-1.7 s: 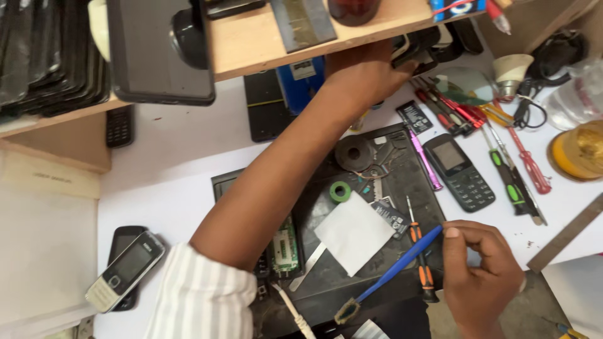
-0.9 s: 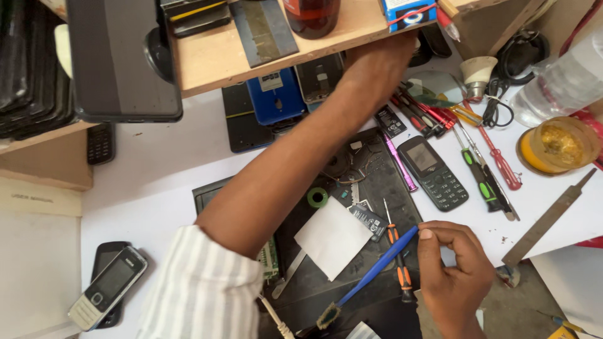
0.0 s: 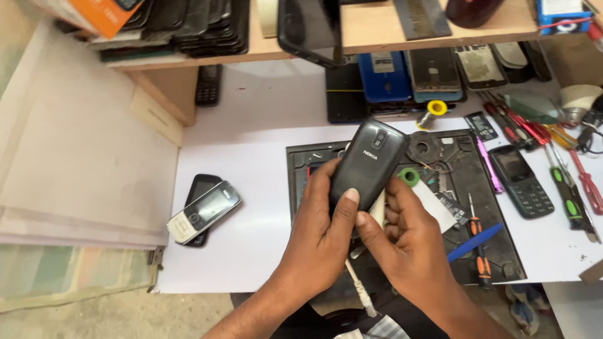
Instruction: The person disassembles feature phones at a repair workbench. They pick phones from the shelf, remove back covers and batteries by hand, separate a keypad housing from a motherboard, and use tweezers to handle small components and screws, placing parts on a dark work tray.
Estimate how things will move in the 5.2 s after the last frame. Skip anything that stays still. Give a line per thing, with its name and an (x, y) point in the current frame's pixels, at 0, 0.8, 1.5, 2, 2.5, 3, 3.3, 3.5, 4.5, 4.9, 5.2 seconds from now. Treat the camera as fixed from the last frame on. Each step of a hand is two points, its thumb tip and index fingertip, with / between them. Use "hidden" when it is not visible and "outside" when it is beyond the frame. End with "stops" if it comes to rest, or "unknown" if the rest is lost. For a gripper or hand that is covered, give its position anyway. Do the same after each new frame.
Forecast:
black Nokia touchscreen phone: (368, 165) (266, 178) (199, 178) (205, 177) (224, 176) (251, 182) (254, 166) (266, 151) (282, 77) stops
cream keypad phone with gold keys: (378, 209) (316, 195) (248, 94) (226, 86) stops
dark blue Samsung keypad phone: hidden (296, 168) (247, 178) (251, 177) (276, 101) (266, 85) (251, 84) stops
left hand: (352, 194)/(342, 161) (297, 191)/(315, 185) (240, 183)/(248, 182) (242, 183)/(246, 175) (250, 184)/(253, 183) (264, 202)/(264, 187) (264, 189)/(267, 169) (271, 185)/(262, 157) (279, 203)/(271, 183) (279, 205)/(266, 183) (277, 204)/(263, 181)
right hand: (359, 216)/(368, 176) (315, 209)/(336, 156) (249, 85)/(263, 72) (253, 108)/(255, 103) (270, 91)/(284, 78) (264, 73)/(268, 67) (257, 118)/(264, 118) (265, 149)/(266, 138) (274, 100)/(278, 57) (247, 116)/(253, 80) (242, 110)/(244, 64)

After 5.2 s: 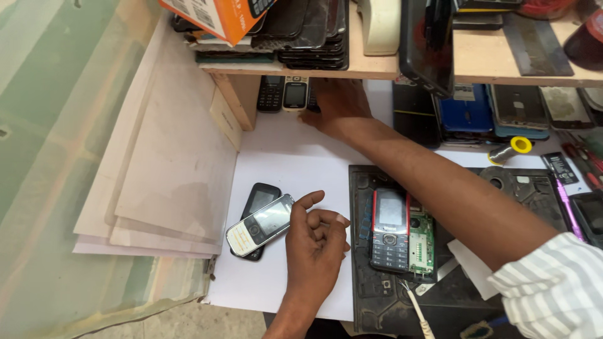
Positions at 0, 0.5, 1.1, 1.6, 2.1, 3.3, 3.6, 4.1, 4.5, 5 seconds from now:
left hand: (339, 223)/(323, 196) (332, 223)/(316, 198) (330, 227)/(316, 204) (329, 239)/(314, 217) (331, 237)/(316, 216) (387, 215)/(372, 185) (551, 168)/(524, 118) (518, 155)/(515, 112) (504, 153)/(501, 122) (520, 153)/(511, 121)
right hand: (302, 120)/(312, 74) (351, 151)/(366, 114) (578, 110)/(592, 102) (566, 83)/(596, 55) (570, 95)/(599, 74) (570, 116)/(573, 84) (587, 95)/(595, 57) (591, 103)/outside outside outside

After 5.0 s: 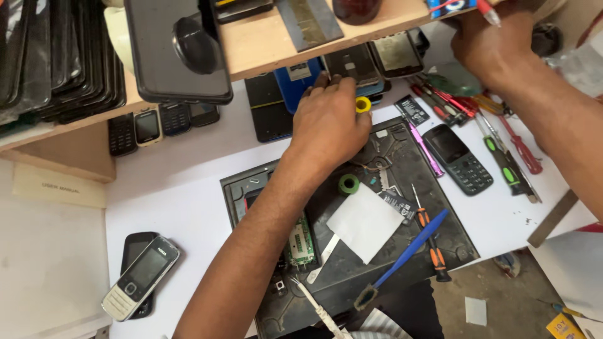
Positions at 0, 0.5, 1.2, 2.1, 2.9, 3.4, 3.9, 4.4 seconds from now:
white keypad phone: hidden (404, 109) (251, 194) (110, 129) stops
black keypad phone with bluish screen: hidden (387, 124) (236, 223) (166, 251) (176, 144) (139, 121) stops
black Nokia keypad phone: hidden hidden (207, 241) (139, 291) (161, 271) (147, 253) (162, 165) (174, 109)
left hand: (368, 112)/(351, 84) (393, 136)/(369, 126) (216, 218)/(239, 198) (160, 272)/(168, 248) (160, 249)/(180, 239) (137, 240)/(161, 235) (167, 185)/(163, 168) (212, 229)/(217, 220)
right hand: (459, 36)/(467, 25) (407, 154)/(417, 102) (271, 174)/(257, 171) (152, 140)/(157, 139) (180, 137)/(188, 138) (170, 121)/(162, 110) (189, 153)/(195, 145) (185, 114)/(188, 97)

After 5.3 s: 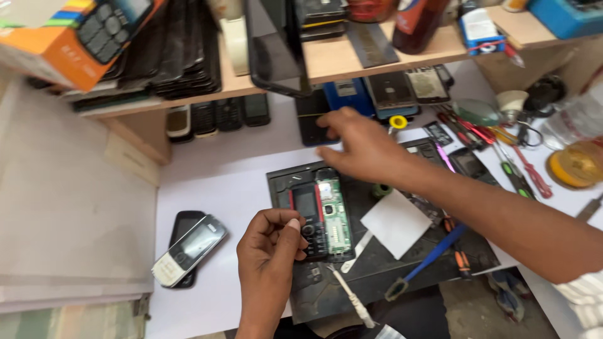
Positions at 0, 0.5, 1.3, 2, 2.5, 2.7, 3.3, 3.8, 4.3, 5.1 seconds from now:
smartphone with exposed silver back: (427, 85) (422, 84) (393, 88) stops
blue keypad phone: hidden hidden hidden hidden (463, 113) (420, 158) (315, 231) (271, 240) (269, 241) (251, 251)
worn dark gray keypad phone: hidden hidden hidden hidden (458, 87) (401, 171) (309, 193) (281, 224) (276, 218) (259, 225)
small black keypad phone: hidden hidden hidden hidden hidden (427, 81) hidden hidden hidden (295, 148)
small black phone with blue keys: hidden hidden hidden hidden (438, 78) (438, 78) (429, 79) (423, 80) (417, 80) (315, 132)
left hand: (295, 225)/(299, 220) (321, 229)/(324, 225) (314, 237)/(318, 233) (303, 237)/(308, 233) (370, 207)/(360, 193) (394, 178)/(395, 177) (303, 206)/(321, 210) (262, 222)/(286, 222) (264, 230)/(272, 217) (247, 249)/(251, 223)
right hand: (324, 153)/(325, 125) (430, 87)/(450, 83) (416, 81)/(416, 84) (413, 73)/(420, 62) (466, 98)/(459, 122) (431, 164)/(423, 183) (413, 77)/(440, 73) (407, 60)/(409, 70) (411, 55)/(410, 67) (309, 137)/(315, 152)

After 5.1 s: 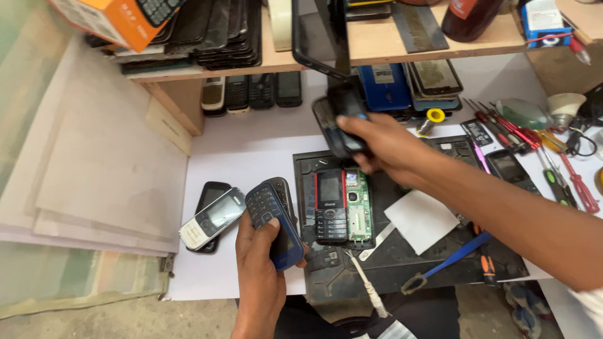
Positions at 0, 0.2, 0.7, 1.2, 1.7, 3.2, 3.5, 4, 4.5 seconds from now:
blue keypad phone: (274, 226) (266, 234) (279, 239) (283, 239) (281, 239) (270, 226) (269, 226) (268, 227) (260, 231)
worn dark gray keypad phone: (285, 202) (274, 207) (288, 211) (290, 210) (289, 210) hidden (243, 195) (246, 195) hidden
small black keypad phone: (329, 129) (299, 95) (295, 92) (291, 90) stops
small black phone with blue keys: (351, 115) (313, 86) (303, 89) (283, 95) (217, 93) (212, 91) stops
left hand: (271, 223)/(276, 200) (264, 232)/(264, 211) (280, 238)/(277, 212) (283, 238)/(279, 211) (283, 238)/(271, 207) (262, 233)/(230, 202) (265, 233)/(229, 206) (264, 236)/(245, 209) (258, 237)/(242, 202)
right hand: (343, 121)/(347, 137) (300, 85)/(305, 99) (304, 86)/(301, 97) (291, 89)/(290, 99) (231, 101)/(227, 97) (277, 225)/(290, 219) (287, 238)/(294, 225) (289, 244)/(295, 231) (324, 255)/(320, 233)

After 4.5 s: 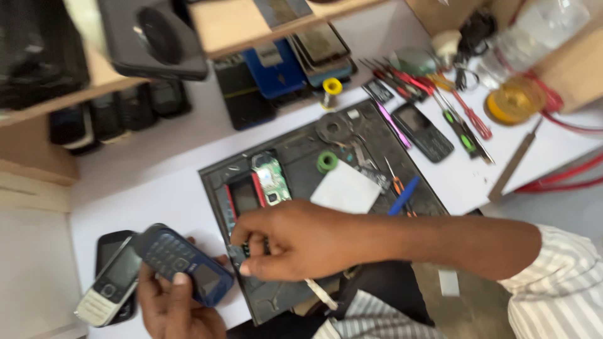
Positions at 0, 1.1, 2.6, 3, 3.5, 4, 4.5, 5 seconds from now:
blue keypad phone: (185, 266) (190, 265) (222, 249) (194, 169) (89, 153) (65, 123) (57, 121) (57, 121)
worn dark gray keypad phone: hidden hidden (188, 224) (187, 236) (182, 269) (168, 266) (140, 190) (119, 112)
left hand: (182, 275)/(153, 241) (184, 275)/(158, 242) (229, 261)/(204, 234) (191, 257)/(175, 230) (174, 286)/(149, 266) (180, 291)/(146, 267) (164, 236)/(115, 215) (212, 252)/(202, 237)
right hand: (249, 275)/(244, 249) (459, 150)/(449, 160) (257, 272)/(258, 243) (220, 176)/(223, 180) (110, 158)/(117, 159) (87, 132)/(68, 112) (142, 189)/(157, 187) (129, 109)/(131, 110)

